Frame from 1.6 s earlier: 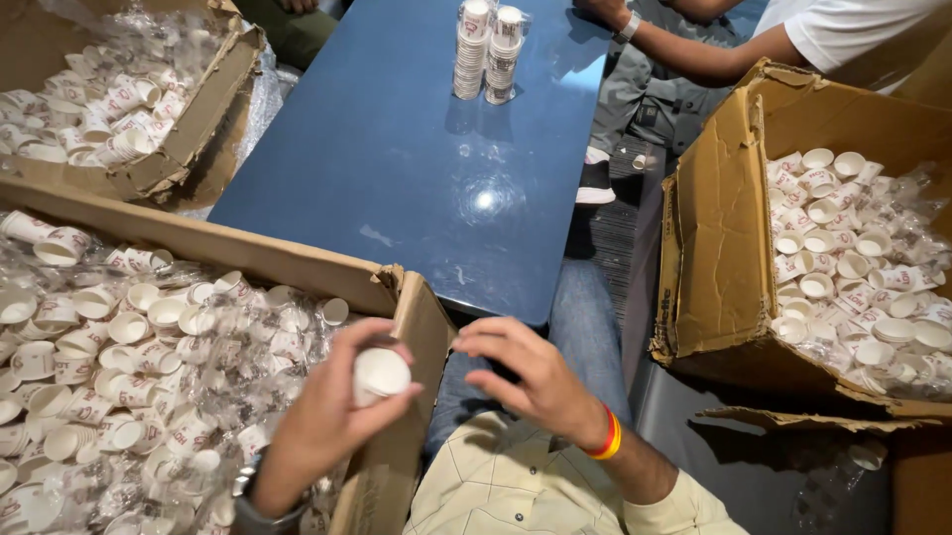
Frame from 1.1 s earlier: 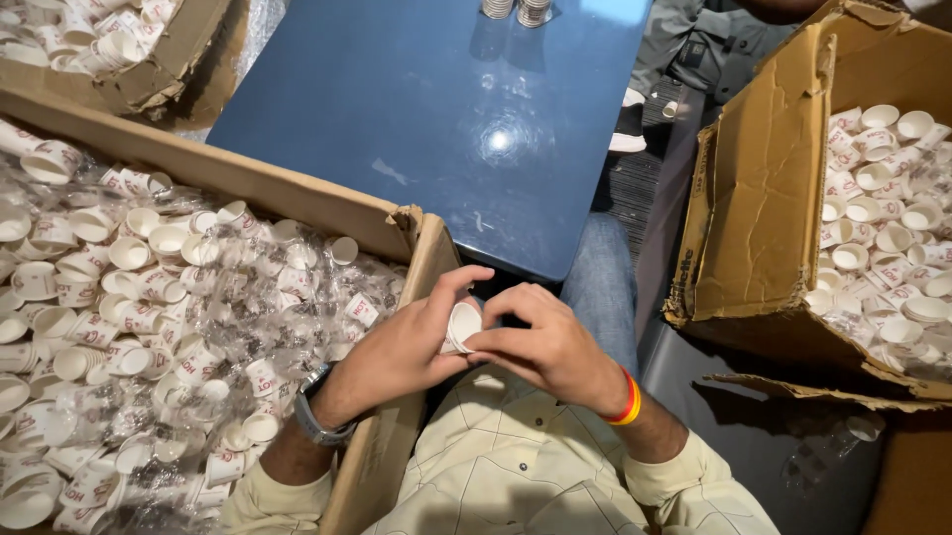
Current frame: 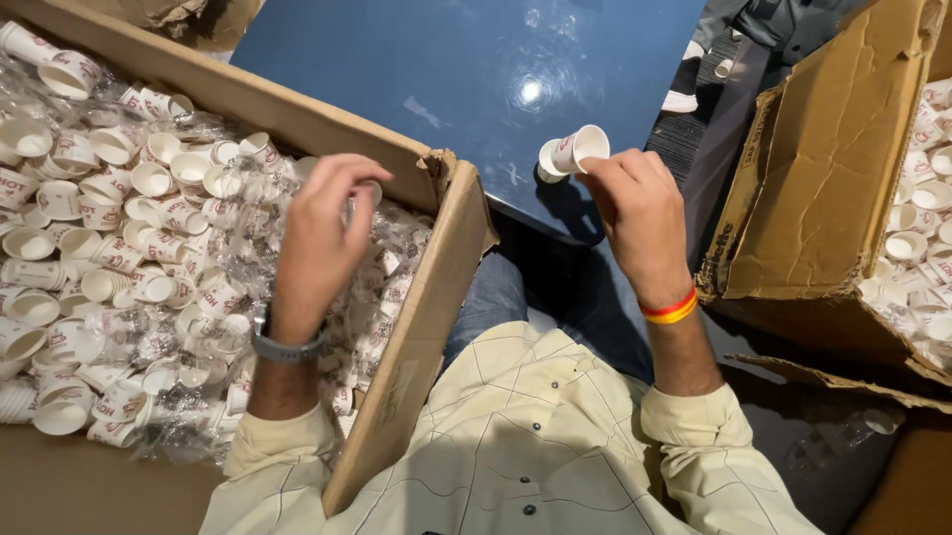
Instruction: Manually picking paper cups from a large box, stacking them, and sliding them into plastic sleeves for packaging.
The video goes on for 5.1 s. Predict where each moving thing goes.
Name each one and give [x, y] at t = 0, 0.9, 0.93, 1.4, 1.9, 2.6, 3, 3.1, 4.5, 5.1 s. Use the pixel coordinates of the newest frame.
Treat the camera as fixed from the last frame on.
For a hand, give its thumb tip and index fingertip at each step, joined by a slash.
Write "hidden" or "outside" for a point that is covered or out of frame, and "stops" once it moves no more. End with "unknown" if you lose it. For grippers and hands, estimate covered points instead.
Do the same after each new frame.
stack of white paper cups: [574, 152] [550, 161] stops
small bunch of nested paper cups: hidden hidden hidden [129, 161] [407, 216] [506, 240] [495, 219] [512, 237] [520, 245] [525, 253]
white paper cup with red print: hidden hidden hidden hidden hidden hidden [628, 167] [622, 162] [600, 209] hidden
left hand: [378, 195]/[382, 171] [159, 194]/[124, 158] [162, 195]/[133, 158] [144, 182]/[127, 173] [402, 255]/[401, 231] [479, 269]/[487, 261] [482, 255]/[489, 240] [489, 266]/[497, 250] [494, 269]/[503, 252] [500, 275]/[506, 258]
right hand: [580, 183]/[584, 164] [569, 242]/[581, 213] [567, 245]/[577, 215] [563, 262]/[567, 231] [462, 295]/[491, 226] [515, 272]/[539, 230] [642, 178]/[646, 117] [631, 165]/[631, 122] [572, 237]/[590, 225] [559, 224]/[592, 161]

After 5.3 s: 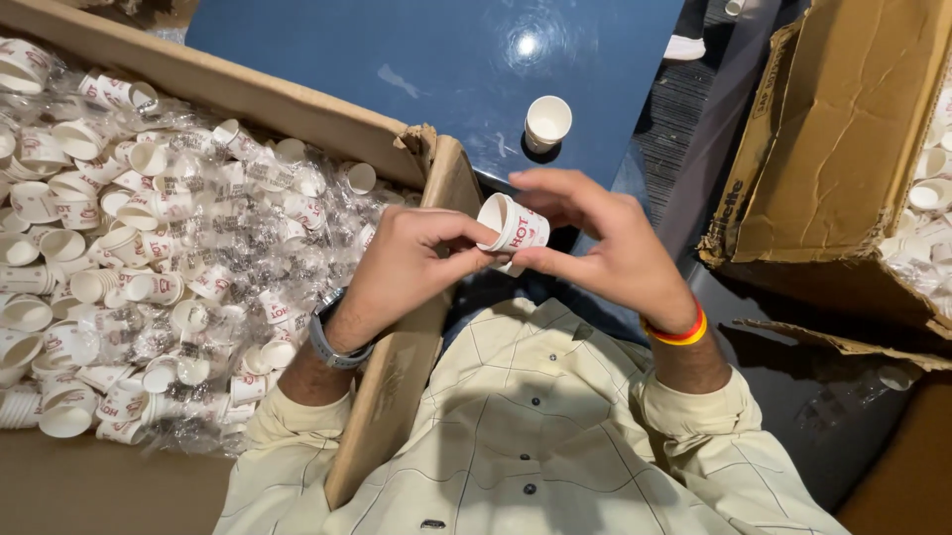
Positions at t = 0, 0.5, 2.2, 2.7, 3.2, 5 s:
left hand: [487, 252]/[493, 236] [492, 241]/[494, 190] [79, 222]/[40, 215] unknown
right hand: [519, 265]/[518, 180] [568, 122]/[598, 108] [525, 153]/[558, 103] [519, 155]/[548, 107] [517, 154]/[547, 104] [523, 139]/[560, 74]

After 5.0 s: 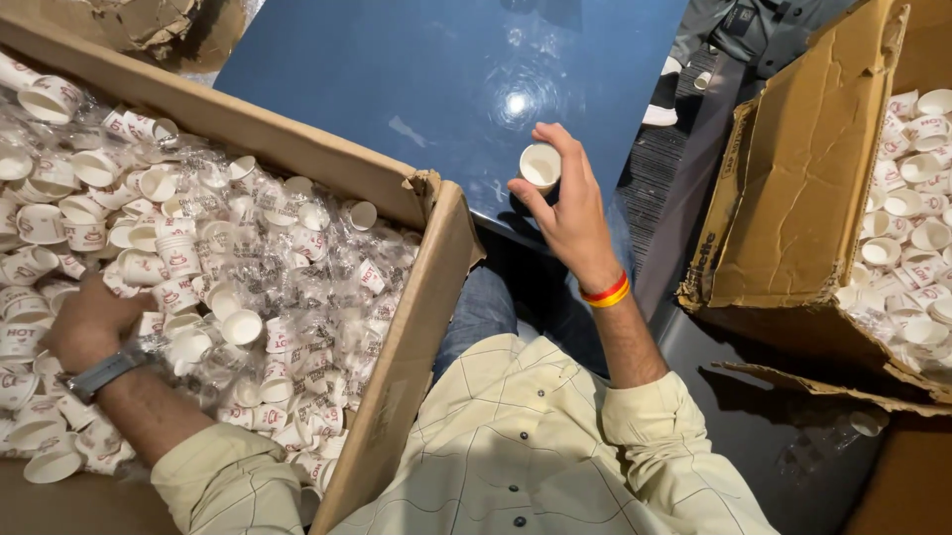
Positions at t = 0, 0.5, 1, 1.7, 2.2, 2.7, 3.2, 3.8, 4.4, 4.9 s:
long bunch of nested paper cups: hidden [126, 297] [85, 301] [151, 240] [466, 270] [493, 263] [511, 344] [533, 301] [518, 289] [505, 266]
white paper cup with red print: hidden hidden hidden hidden hidden hidden [648, 203] [597, 161] hidden hidden
left hand: [147, 305]/[110, 290] [62, 293]/[48, 281] [64, 309]/[50, 298] [132, 235]/[126, 218] [453, 259]/[465, 239] [482, 256]/[492, 236] [506, 312]/[525, 309] [502, 286]/[523, 281] [496, 278]/[524, 271] [485, 267]/[499, 238]
right hand: [512, 183]/[544, 130] [581, 227]/[636, 170] [571, 247]/[617, 193] [548, 260]/[583, 212] [479, 305]/[488, 246] [524, 296]/[535, 249] [685, 213]/[643, 181] [580, 182]/[595, 169] [584, 240]/[606, 189] [588, 260]/[616, 219]

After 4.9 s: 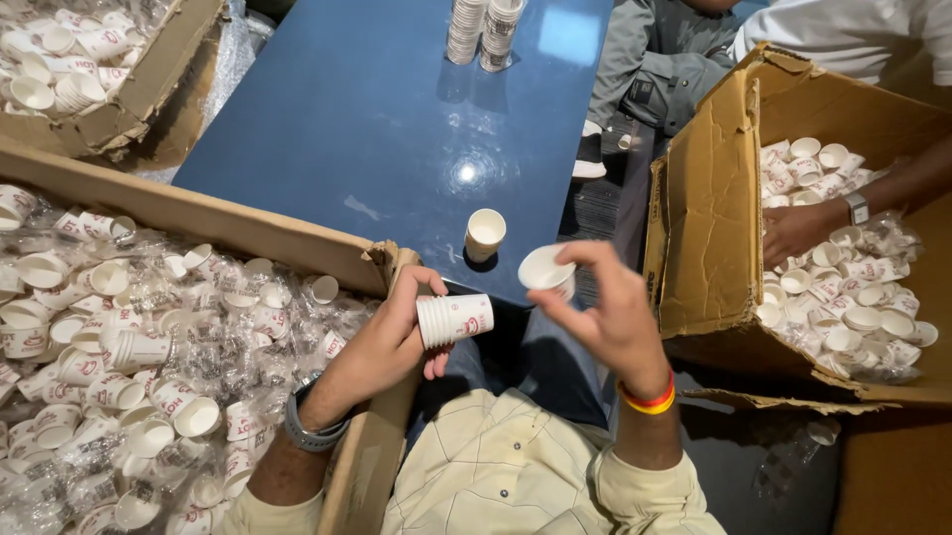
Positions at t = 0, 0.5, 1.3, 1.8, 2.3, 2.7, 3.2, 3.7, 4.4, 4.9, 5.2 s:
long bunch of nested paper cups: [454, 318] [466, 352] [471, 334] [460, 326] [469, 334] [467, 338] [460, 334] [460, 329] [466, 342] [461, 332] [452, 326]
white paper cup with red print: [547, 272] [500, 213] [494, 220] [494, 220] hidden hidden hidden hidden hidden hidden hidden
white paper cup with red print: hidden hidden hidden [552, 243] [510, 197] [511, 200] hidden hidden hidden hidden hidden
left hand: [434, 321]/[445, 293] [452, 340]/[461, 327] [443, 327]/[460, 309] [443, 324]/[449, 304] [448, 329]/[456, 311] [449, 332]/[457, 313] [443, 333]/[453, 312] [439, 326]/[450, 308] [434, 335]/[456, 313] [443, 326]/[441, 304] [442, 323]/[442, 306]
right hand: [526, 304]/[546, 264] [485, 233]/[503, 224] [494, 357]/[488, 308] [545, 278]/[561, 211] [501, 219]/[514, 192] [499, 224]/[509, 199] [506, 265]/[522, 219] [499, 354]/[490, 307] [496, 240]/[514, 223] [477, 334]/[489, 269] [493, 336]/[503, 292]

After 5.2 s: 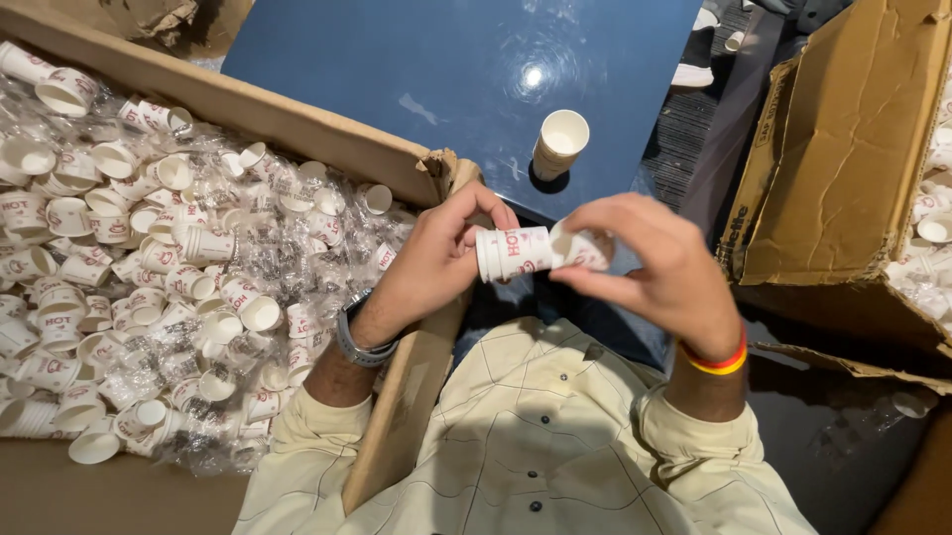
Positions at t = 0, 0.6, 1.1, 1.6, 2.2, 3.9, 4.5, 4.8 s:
long bunch of nested paper cups: [513, 253] [524, 258] [507, 234] [525, 269] [504, 238] hidden hidden hidden
white paper cup with red print: [580, 247] [575, 121] hidden hidden hidden hidden hidden hidden
white paper cup with red print: hidden hidden [583, 212] [581, 110] hidden hidden hidden hidden
left hand: [503, 248]/[504, 229] [510, 252]/[522, 220] [497, 238]/[518, 205] [515, 255]/[525, 221] [500, 237]/[520, 209] [69, 182]/[10, 169] [107, 219]/[117, 190] [481, 316]/[482, 271]
right hand: [561, 270]/[580, 221] [553, 156]/[608, 110] [564, 234]/[560, 180] [566, 137]/[598, 103] [558, 259]/[549, 214] [592, 189]/[630, 123] [599, 293]/[657, 245] [601, 270]/[648, 221]

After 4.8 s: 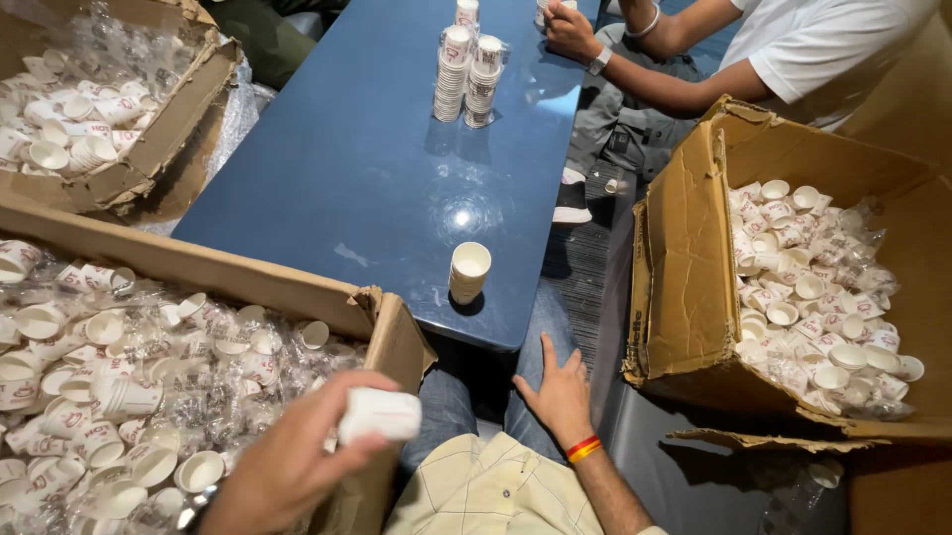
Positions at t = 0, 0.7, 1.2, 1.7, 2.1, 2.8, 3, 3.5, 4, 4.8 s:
short bunch of nested paper cups: [379, 416] [464, 450] [466, 419] [440, 378] [441, 378] [437, 370] [435, 371] [429, 373] [322, 287] hidden
white paper cup with red print: hidden hidden hidden [542, 332] [472, 241] [468, 258] [449, 261] hidden hidden hidden
left hand: [383, 432]/[386, 391] [441, 467]/[474, 435] [455, 442]/[451, 393] [425, 396]/[424, 351] [422, 398]/[425, 351] [414, 381]/[428, 343] [410, 375]/[429, 344] [417, 374]/[431, 343] [339, 300]/[322, 254] [437, 292]/[419, 205]
right hand: [516, 380]/[547, 331] [533, 364]/[558, 338] [467, 486]/[467, 400] [537, 357]/[551, 312] [469, 261]/[481, 247] [454, 275]/[460, 254] [437, 286]/[447, 260] [419, 395]/[404, 346] [457, 275]/[491, 266] [434, 291]/[440, 263]

